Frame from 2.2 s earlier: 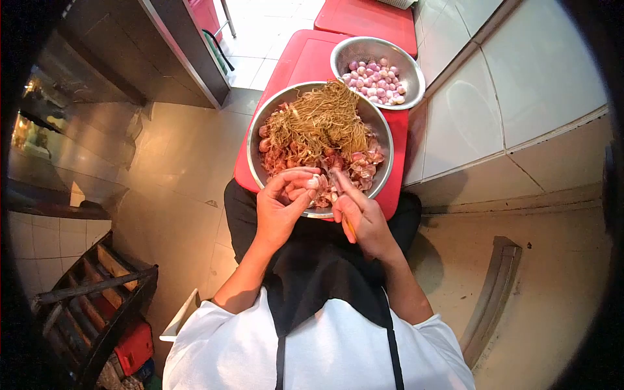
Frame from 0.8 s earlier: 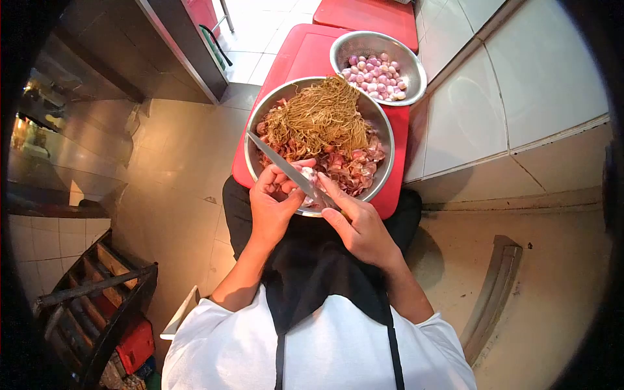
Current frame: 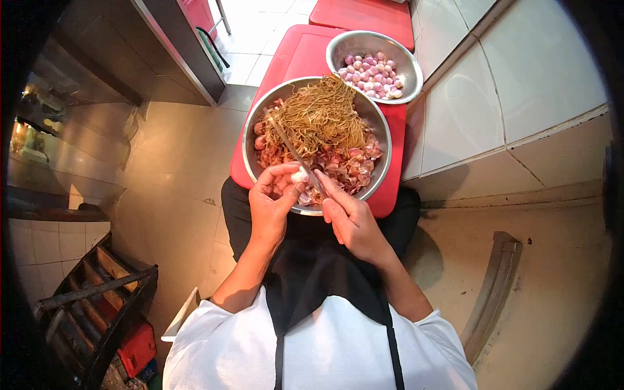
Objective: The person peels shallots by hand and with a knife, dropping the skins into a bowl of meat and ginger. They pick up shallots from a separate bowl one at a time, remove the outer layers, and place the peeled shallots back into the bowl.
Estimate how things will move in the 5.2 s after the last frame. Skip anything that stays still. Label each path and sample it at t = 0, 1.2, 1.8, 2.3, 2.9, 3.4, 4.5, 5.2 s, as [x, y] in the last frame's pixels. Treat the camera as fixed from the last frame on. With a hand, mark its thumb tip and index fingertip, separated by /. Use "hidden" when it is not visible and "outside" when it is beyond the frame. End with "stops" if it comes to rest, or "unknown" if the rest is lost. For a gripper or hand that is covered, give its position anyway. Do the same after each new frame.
knife with yellow handle: [314, 180] [309, 183] [326, 186] [309, 183] [309, 185] [327, 188] [319, 180] [321, 187]
left hand: [301, 184]/[297, 166] [301, 187]/[295, 172] [300, 178]/[298, 162] [303, 185]/[299, 167] [306, 188]/[301, 168] [306, 183]/[305, 167] [309, 188]/[308, 172] [306, 182]/[300, 163]

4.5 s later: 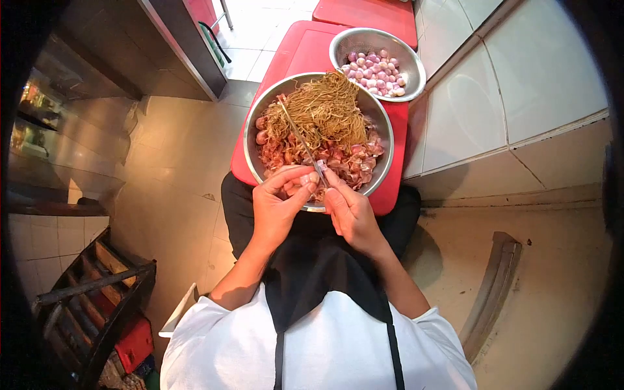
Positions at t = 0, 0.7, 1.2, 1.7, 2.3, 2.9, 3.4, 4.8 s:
knife with yellow handle: [321, 175] [324, 183] [310, 183] [311, 179] [331, 179] [336, 185] [312, 178] [314, 178]
small pale shallot: [310, 178] [306, 168] [305, 172] [302, 173] [306, 167] [310, 174] [300, 168] [303, 174]
left hand: [312, 184]/[311, 167] [308, 178]/[303, 159] [304, 182]/[303, 169] [301, 182]/[299, 166] [301, 174]/[303, 156] [308, 180]/[309, 163] [303, 176]/[301, 161] [296, 174]/[299, 162]
right hand: [330, 194]/[325, 172] [329, 194]/[325, 168] [322, 201]/[319, 174] [321, 197]/[315, 175] [336, 187]/[330, 169] [339, 182]/[330, 166] [324, 201]/[323, 169] [325, 197]/[327, 172]

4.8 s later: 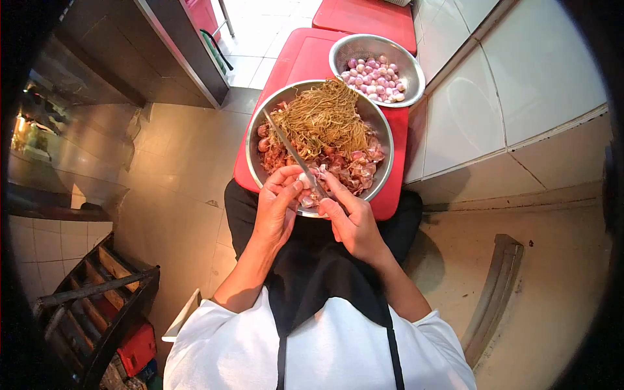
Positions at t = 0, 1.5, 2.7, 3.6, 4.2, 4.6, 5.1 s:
knife with yellow handle: [315, 184] [366, 176] [357, 175] [303, 175] [295, 137] [290, 117] [292, 127]
left hand: [297, 181]/[300, 169] [360, 57]/[354, 58] [322, 166]/[322, 154] [289, 162]/[286, 150] unknown
right hand: [325, 203]/[327, 179] [378, 175]/[355, 176] [369, 179]/[349, 189] [303, 174]/[295, 175] unknown

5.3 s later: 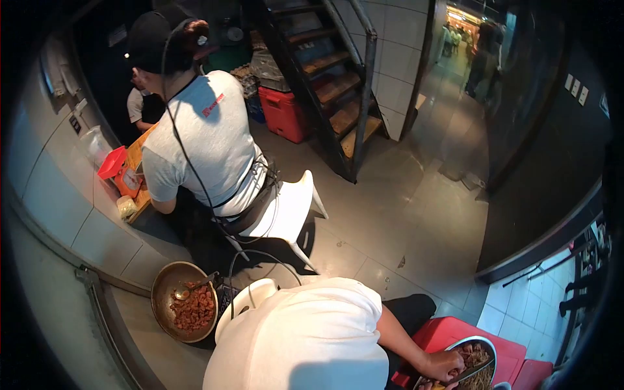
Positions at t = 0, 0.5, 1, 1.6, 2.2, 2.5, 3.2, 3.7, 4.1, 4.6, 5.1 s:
knife with yellow handle: [462, 376] [442, 389] outside outside outside [438, 389] outside outside outside [443, 388] outside
right hand: [447, 380]/[444, 374] outside/[442, 384] outside/[445, 388] outside outside/[441, 388] outside/[444, 386] outside outside outside outside outside

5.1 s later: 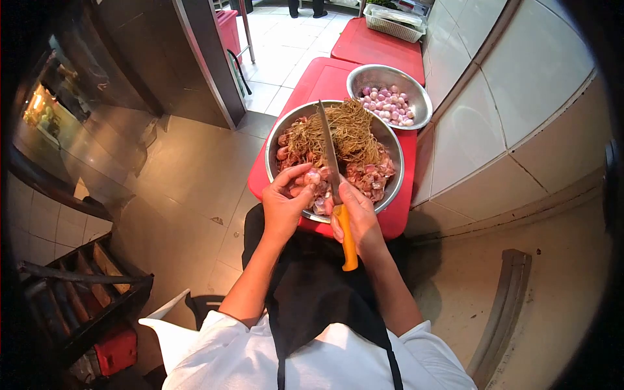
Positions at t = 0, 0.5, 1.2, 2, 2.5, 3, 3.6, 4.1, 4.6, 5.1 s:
knife with yellow handle: [335, 190] [342, 190] [318, 194] [338, 193] [342, 186] [321, 193] [335, 190] [329, 194] [334, 191] [331, 196]
right hand: [346, 183]/[328, 174] [346, 188]/[349, 175] [323, 207]/[327, 180] [341, 194]/[340, 181] [344, 195]/[354, 174] [328, 210]/[332, 179] [339, 200]/[334, 181] [338, 207]/[336, 183] stops

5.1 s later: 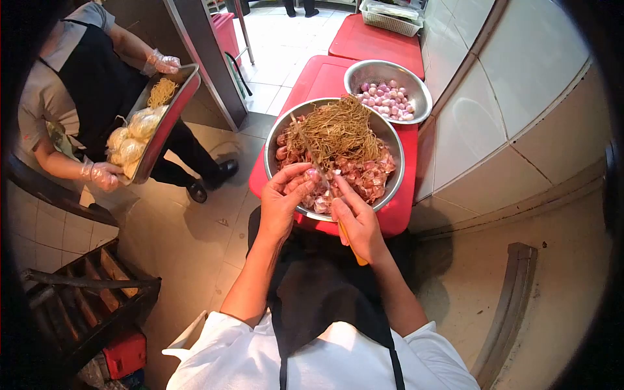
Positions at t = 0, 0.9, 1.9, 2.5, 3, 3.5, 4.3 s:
knife with yellow handle: [330, 193] [322, 189] [349, 185] [345, 193] [365, 191] [373, 188] [379, 190]
left hand: [311, 183]/[307, 164] [315, 185]/[312, 169] [298, 174]/[306, 161] [381, 66]/[363, 57] [290, 157]/[289, 156] [326, 183]/[322, 174] [315, 171]/[309, 159]
right hand: [335, 204]/[334, 183] [330, 206]/[329, 183] [353, 187]/[346, 175] [347, 202]/[347, 189] [368, 190]/[360, 180] [374, 192]/[367, 182] [377, 196]/[370, 184]

